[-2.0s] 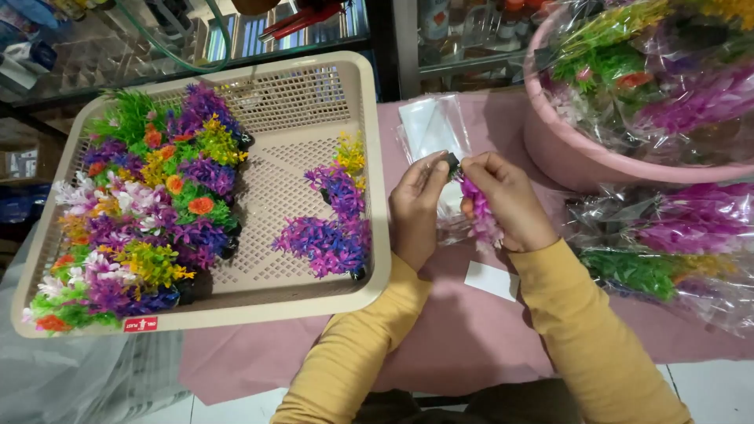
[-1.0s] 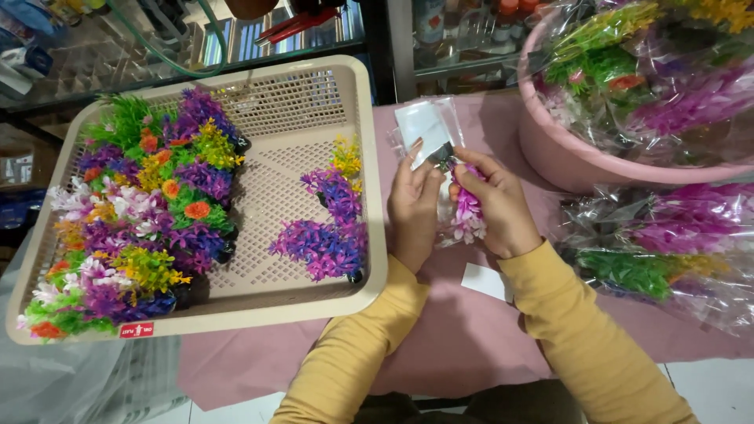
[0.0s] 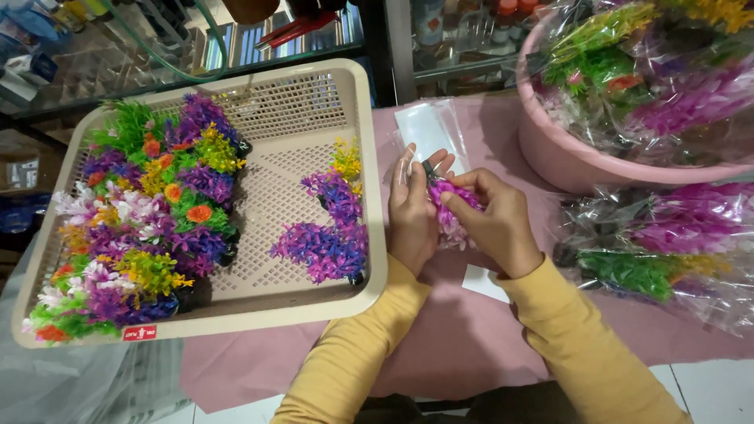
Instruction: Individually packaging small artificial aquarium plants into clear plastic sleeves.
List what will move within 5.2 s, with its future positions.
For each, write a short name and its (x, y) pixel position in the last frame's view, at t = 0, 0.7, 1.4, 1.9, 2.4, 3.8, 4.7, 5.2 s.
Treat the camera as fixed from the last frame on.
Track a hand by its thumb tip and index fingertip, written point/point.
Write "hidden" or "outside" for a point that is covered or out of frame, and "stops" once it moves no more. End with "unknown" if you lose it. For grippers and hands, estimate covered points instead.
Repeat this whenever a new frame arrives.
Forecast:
magenta and white artificial plant: (450, 197) (449, 185) (449, 178) (451, 174) (443, 164) (449, 180) (451, 180) (457, 180)
clear plastic sleeve: (417, 167) (414, 164) (414, 155) (423, 150) (426, 145) (434, 168) (436, 167) (445, 165)
left hand: (415, 164)/(413, 144) (415, 164)/(421, 143) (420, 159)/(435, 149) (446, 169)/(447, 153) (450, 170)/(454, 153) (422, 164)/(418, 143) (454, 172)/(449, 158) (448, 195)/(418, 161)
right hand: (440, 196)/(448, 180) (441, 196)/(454, 173) (455, 190)/(464, 174) (457, 187)/(462, 175) (461, 189)/(462, 181) (477, 214)/(486, 200) (469, 209)/(479, 201) (480, 205)/(486, 197)

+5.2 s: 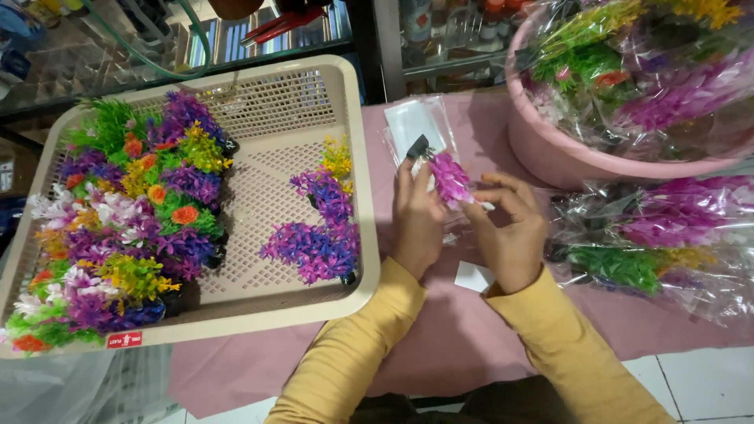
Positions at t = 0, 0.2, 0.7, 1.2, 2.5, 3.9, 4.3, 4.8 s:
magenta and white artificial plant: (445, 177) (444, 188) (456, 186) (450, 176) (429, 171) (440, 175) (446, 175) (420, 174)
clear plastic sleeve: (432, 163) (433, 180) (443, 175) (440, 168) (423, 168) (433, 166) (440, 167) (428, 182)
left hand: (436, 192)/(406, 159) (382, 163)/(407, 152) (428, 164)/(443, 158) (473, 181)/(453, 161) (428, 164)/(430, 150) (441, 163)/(447, 155) (460, 174)/(471, 170) (414, 163)/(418, 145)
right hand: (468, 202)/(474, 194) (470, 214)/(471, 207) (478, 213)/(484, 204) (472, 203)/(478, 195) (459, 211)/(465, 203) (461, 209)/(466, 207) (466, 199)/(470, 200) (485, 215)/(497, 192)

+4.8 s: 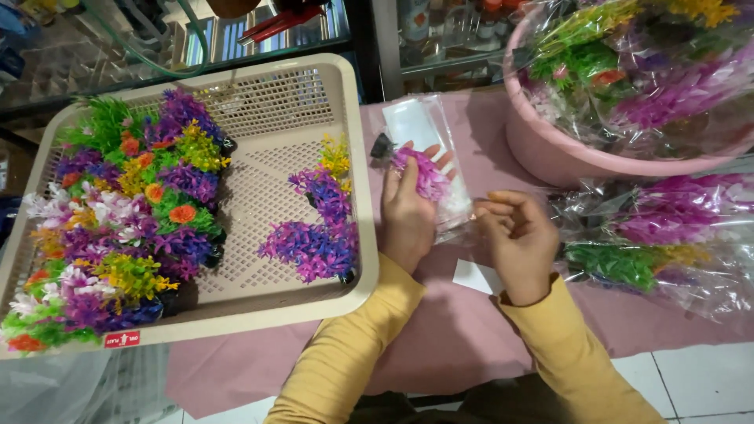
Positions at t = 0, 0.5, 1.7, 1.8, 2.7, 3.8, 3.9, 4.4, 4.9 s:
magenta and white artificial plant: (418, 172) (429, 177) (447, 182) (447, 181) (459, 189) (501, 190) stops
clear plastic sleeve: (426, 180) (431, 182) (445, 182) (446, 181) (466, 194) (499, 198) stops
left hand: (412, 161)/(416, 143) (418, 163)/(415, 145) (449, 169)/(456, 165) (449, 171)/(457, 166) (435, 166)/(435, 153) (444, 170)/(447, 182) (444, 181)/(443, 178) (434, 169)/(442, 189) (434, 170)/(439, 193)
right hand: (483, 213)/(495, 191) (468, 215)/(480, 179) (463, 206)/(470, 189) (460, 202)/(468, 184) (510, 219)/(516, 208) (462, 221)/(473, 204) (404, 200)/(409, 192) (211, 264)/(195, 273) (176, 256)/(178, 255)

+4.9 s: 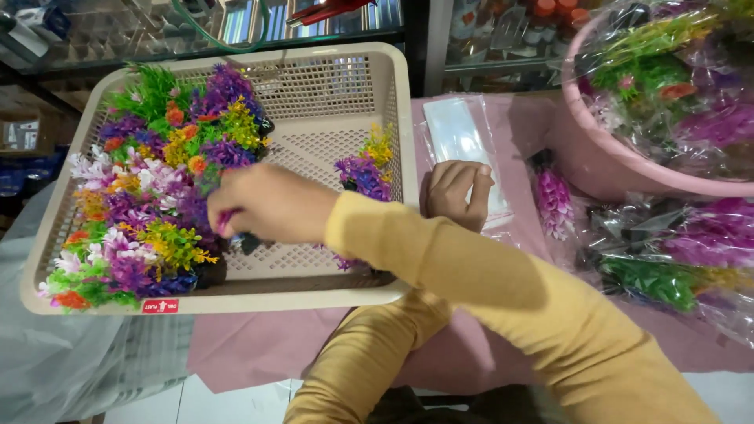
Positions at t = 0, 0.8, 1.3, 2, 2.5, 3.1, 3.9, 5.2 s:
blue and purple artificial plant: (233, 227) (484, 123) (471, 188) (510, 178) (532, 168) (527, 175) (498, 195) (499, 176)
left hand: (487, 168)/(487, 193) (456, 161)/(455, 148) (446, 163)/(452, 174) (452, 196)/(465, 163) (474, 172)/(462, 142) (464, 171)/(446, 141) (455, 159)/(460, 161) (469, 165)/(476, 156)
right hand: (221, 230)/(223, 230) (505, 136)/(514, 120) (474, 184)/(450, 146) (493, 190)/(507, 173) (500, 164)/(510, 143) (495, 160)/(504, 151) (483, 200)/(473, 179) (488, 178)/(486, 149)

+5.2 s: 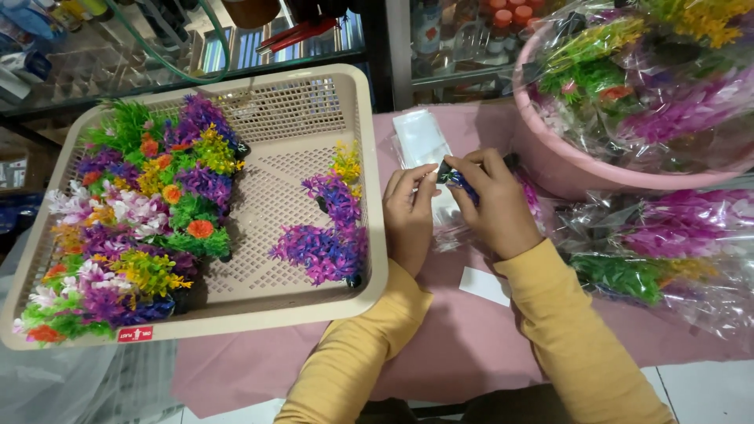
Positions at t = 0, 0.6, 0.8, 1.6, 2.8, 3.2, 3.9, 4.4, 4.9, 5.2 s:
clear plastic sleeve: (415, 170) (414, 166) (414, 165) (414, 162) (420, 162) (415, 164) (428, 158) stops
left hand: (431, 175)/(436, 166) (430, 174)/(428, 170) (429, 174)/(428, 171) (441, 178)/(439, 175) (448, 177)/(450, 159) (436, 174)/(427, 149) (448, 176)/(441, 148) (450, 175)/(458, 161) (448, 177)/(459, 165) (443, 172)/(459, 161)
right hand: (453, 186)/(447, 159) (444, 186)/(449, 163) (445, 185)/(445, 169) (450, 176)/(457, 163) (455, 193)/(466, 186) (470, 179)/(475, 164) (469, 185)/(457, 166) (465, 186)/(472, 170) (463, 187)/(451, 176) (461, 187)/(450, 177)

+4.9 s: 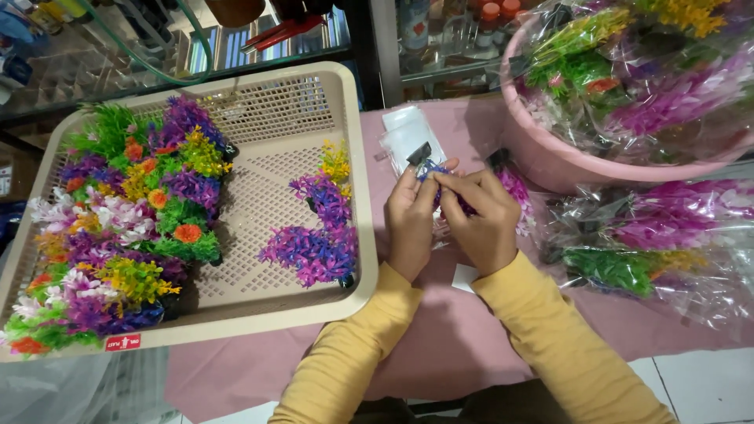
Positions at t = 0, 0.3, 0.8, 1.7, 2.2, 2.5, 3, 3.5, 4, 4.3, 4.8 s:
blue and purple artificial plant: (441, 180) (440, 179) (435, 184) (432, 180) (433, 178) (432, 176) (431, 171) (428, 168) (422, 165) (422, 164) (422, 151)
clear plastic sleeve: (413, 157) (415, 157) (407, 162) (402, 162) (404, 153) (403, 154) (405, 151) (405, 147) (398, 145) (403, 143) (407, 130)
left hand: (436, 174)/(446, 162) (430, 169)/(446, 158) (421, 165)/(423, 158) (425, 167)/(431, 158) (434, 174)/(440, 177) (429, 167)/(436, 153) (441, 167)/(448, 162) (435, 167)/(446, 162) (421, 161)/(436, 150) (435, 169)/(446, 159) (449, 180)/(448, 157)
right hand: (450, 184)/(437, 173) (448, 184)/(437, 174) (450, 187)/(438, 178) (444, 196)/(446, 181) (434, 192)/(445, 172) (444, 193)/(444, 182) (443, 189)/(445, 176) (445, 187)/(442, 183) (442, 190)/(448, 181) (445, 183)/(443, 185) (471, 173)/(457, 162)

